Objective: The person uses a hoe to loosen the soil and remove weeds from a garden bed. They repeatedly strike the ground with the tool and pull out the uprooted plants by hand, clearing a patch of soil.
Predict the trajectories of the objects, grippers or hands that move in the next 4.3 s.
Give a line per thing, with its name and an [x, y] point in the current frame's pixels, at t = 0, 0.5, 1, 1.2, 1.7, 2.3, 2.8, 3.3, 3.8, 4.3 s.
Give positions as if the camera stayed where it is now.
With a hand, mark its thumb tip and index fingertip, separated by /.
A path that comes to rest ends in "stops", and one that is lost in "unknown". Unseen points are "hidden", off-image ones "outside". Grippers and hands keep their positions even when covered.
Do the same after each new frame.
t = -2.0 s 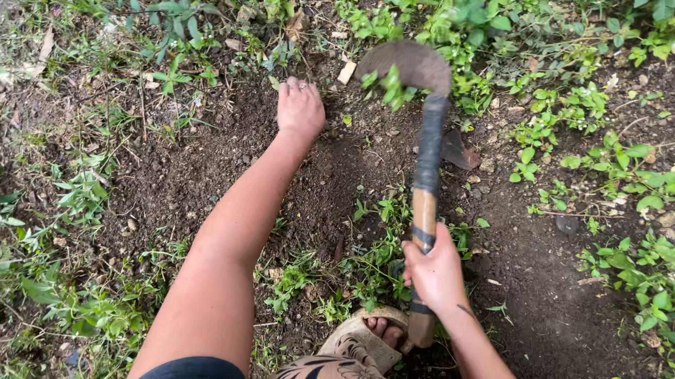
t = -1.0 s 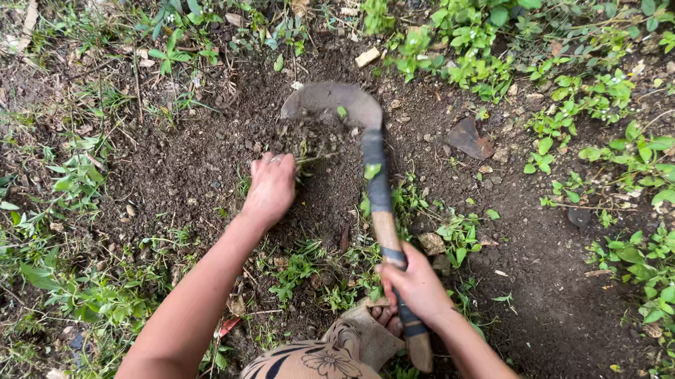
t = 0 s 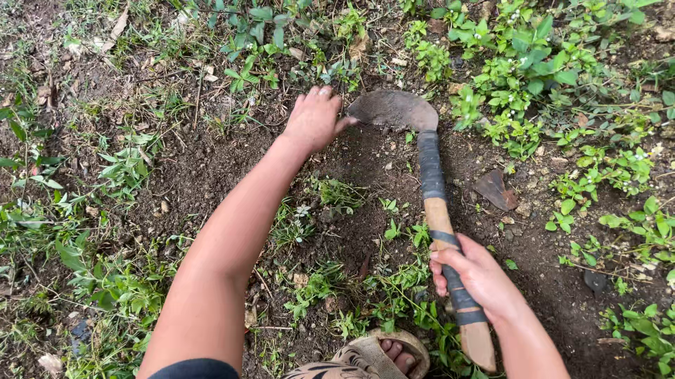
curved-blade hoe with taped wooden handle: [433, 189] [487, 150] [449, 136] [393, 167] [636, 174] [674, 262] [646, 241] [521, 236] [536, 231] [483, 242]
left hand: [353, 123]/[334, 105] [338, 91]/[343, 85] [336, 102]/[341, 100] [335, 102]/[346, 95] [374, 227]/[381, 225] [495, 145]/[518, 115] [457, 146]/[462, 134] [453, 162]/[459, 155] [470, 155]/[488, 122] [427, 142]/[433, 134]
right hand: [433, 250]/[432, 247] [445, 250]/[449, 248] [405, 223]/[414, 223] [368, 254]/[373, 250] [501, 245]/[510, 249] [539, 317]/[551, 317] [526, 296]/[538, 299] [476, 320]/[486, 308] [493, 304]/[507, 298] [458, 321]/[471, 304]

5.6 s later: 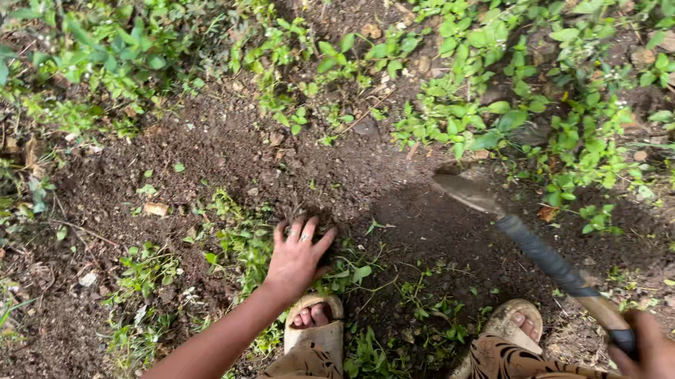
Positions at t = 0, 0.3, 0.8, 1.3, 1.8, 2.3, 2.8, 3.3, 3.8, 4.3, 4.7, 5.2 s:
curved-blade hoe with taped wooden handle: [543, 256] [521, 256] [639, 194] [620, 176] [583, 201] [558, 215] [556, 230] [520, 204] [525, 204] [518, 247] [566, 225] [638, 220]
broad-leaved weed clump: [422, 128] [422, 128] [422, 128] [431, 129] [453, 128] [453, 128] [435, 149] [445, 151] [441, 155] [405, 172] hidden hidden
left hand: [328, 267]/[332, 227] [310, 270]/[336, 248] [514, 142]/[548, 115] [470, 157]/[467, 147] [476, 167]/[475, 160] [490, 184]/[484, 167] [413, 146]/[412, 142] [426, 169]/[426, 164] [421, 180]/[420, 173] [403, 183]/[396, 183] [472, 190]/[452, 163] [532, 216]/[540, 151]
right hand: [605, 347]/[619, 315] [557, 296]/[564, 274] [603, 226]/[606, 227] [577, 209]/[587, 201] [563, 237]/[574, 223] [558, 249]/[564, 228] [557, 273]/[558, 245] [517, 239]/[524, 219] [523, 243]/[526, 223] [556, 295]/[538, 262] [561, 269]/[566, 248] [594, 255]/[609, 247]

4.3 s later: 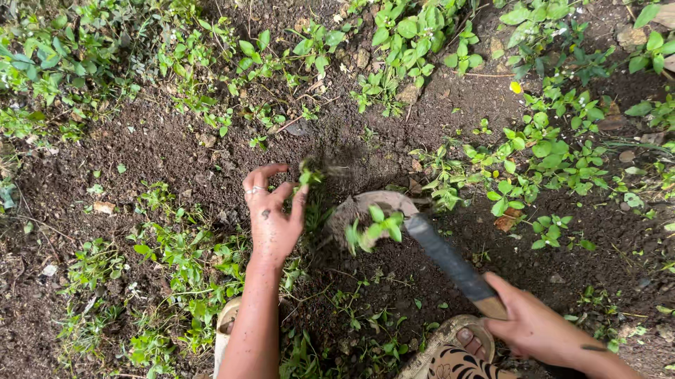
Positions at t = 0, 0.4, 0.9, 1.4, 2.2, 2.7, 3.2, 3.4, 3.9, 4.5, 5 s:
curved-blade hoe with taped wooden handle: [448, 261] [512, 237] [597, 236] [602, 267] [628, 280] [608, 250] [555, 272] [563, 272] [560, 259] [566, 268] [610, 296]
leafy green weed bunch: hidden hidden [452, 145] [459, 155] [466, 158] [460, 164] [456, 164] [455, 167] [448, 172] [430, 181] [460, 205]
left hand: [306, 188]/[302, 188] [386, 197]/[368, 166] [458, 227]/[462, 154] [482, 200]/[511, 168] [461, 181]/[464, 173] [458, 189]/[458, 188] [449, 193]/[454, 183] [446, 193]/[453, 188] [437, 200]/[445, 193] [411, 213]/[417, 207] [464, 254]/[464, 200]
right hand: [479, 319]/[471, 279] [499, 289]/[513, 263] [540, 275]/[562, 266] [552, 303]/[574, 289] [574, 310]/[592, 297] [547, 287]/[556, 276] [526, 310]/[533, 298] [542, 311]/[552, 299] [534, 298]/[543, 288] [524, 306]/[532, 298] [555, 330]/[564, 328]

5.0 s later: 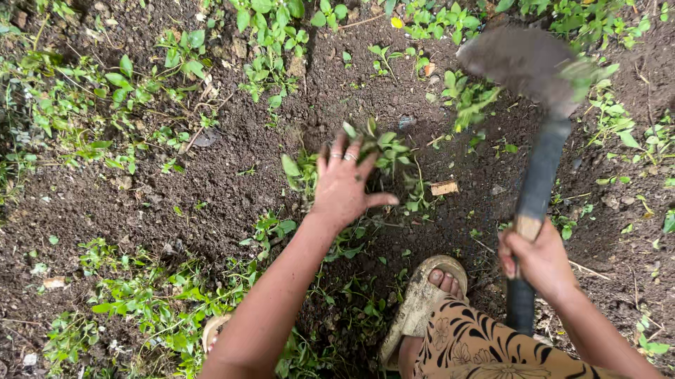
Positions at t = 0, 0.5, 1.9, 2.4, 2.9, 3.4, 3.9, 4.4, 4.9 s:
curved-blade hoe with taped wooden handle: [536, 189] [422, 221] [510, 176] [542, 185] [538, 212] [539, 187] [533, 180] [572, 229] [611, 186]
leafy green weed bunch: [374, 156] [251, 239] [247, 219] [247, 219] [247, 219] [247, 219] [247, 219] hidden hidden
left hand: [391, 201]/[376, 150] [282, 280]/[300, 251] [380, 235]/[379, 210] [409, 202]/[400, 169] [392, 206]/[395, 192] [389, 202]/[391, 195] [380, 182]/[383, 171] [425, 115]/[439, 103] [574, 58]/[608, 31]
right hand: [499, 240]/[507, 235] [441, 263]/[437, 235] [479, 216]/[494, 208] [507, 226]/[520, 217] [507, 251]/[516, 248] [510, 223]/[521, 220] [505, 225]/[509, 217] [553, 273]/[556, 258] [568, 214]/[578, 210]

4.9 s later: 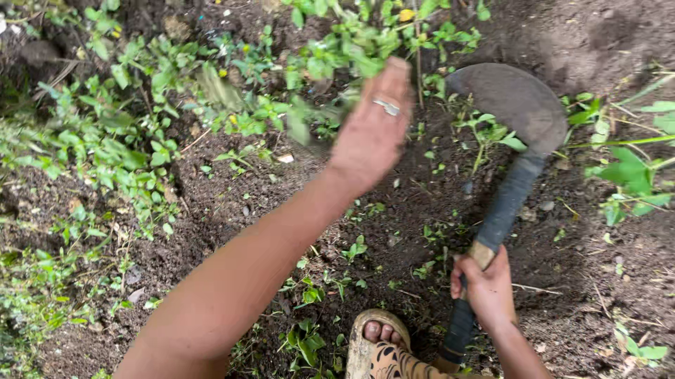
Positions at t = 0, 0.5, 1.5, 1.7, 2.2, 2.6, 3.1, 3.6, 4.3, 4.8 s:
curved-blade hoe with taped wooden handle: [501, 216] [508, 175] [383, 135] [525, 138] [454, 143] [321, 194] [378, 209] [326, 163] [351, 173] [329, 216]
long-stemmed weed: [353, 47] [340, 57] [294, 96] [298, 95] [298, 101] [293, 140] [293, 239] stops
left hand: [382, 120]/[405, 80] [323, 104]/[324, 90] [244, 135]/[264, 127] [240, 141]/[259, 130] [230, 150]/[256, 136] [234, 184]/[253, 175] [247, 173]/[259, 144] [263, 133]/[256, 133] [243, 93]/[241, 87] [229, 82]/[222, 70]
right hand: [460, 261]/[474, 251] [479, 234]/[497, 213] [345, 178]/[358, 170] [443, 138]/[449, 140] [396, 173]/[409, 167] [294, 229]/[309, 217] [340, 237]/[345, 233] [307, 192]/[323, 181] [317, 212]/[333, 201] [300, 261]/[321, 243]

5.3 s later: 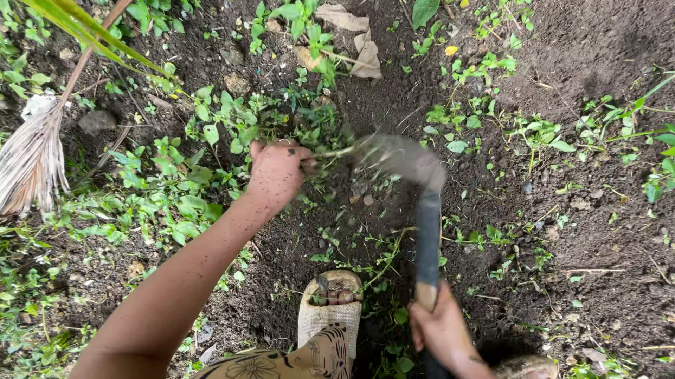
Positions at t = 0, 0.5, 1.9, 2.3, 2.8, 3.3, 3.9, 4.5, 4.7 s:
curved-blade hoe with taped wooden handle: [428, 251] [445, 240] [405, 222] [381, 245] [437, 223] [372, 207] [405, 189] [399, 177] [366, 240]
leafy weed with pale roots: [322, 156] [329, 146] [303, 165] [292, 165] [313, 191] [323, 219] [329, 270] stops
left hand: [313, 170]/[309, 170] [329, 170]/[306, 166] [290, 205]/[296, 199] [286, 205]/[287, 204] [294, 231]/[298, 228] [311, 272]/[315, 269] [249, 164]/[245, 146] [254, 185]/[258, 178] [246, 216]/[250, 212]
right hand: [415, 298]/[428, 277] [421, 282]/[433, 267] [391, 270]/[400, 247] [377, 295]/[386, 272] [420, 273]/[429, 258] [366, 248]/[374, 229] [386, 236]/[396, 217] [361, 238]/[374, 216] [360, 295]/[370, 269]

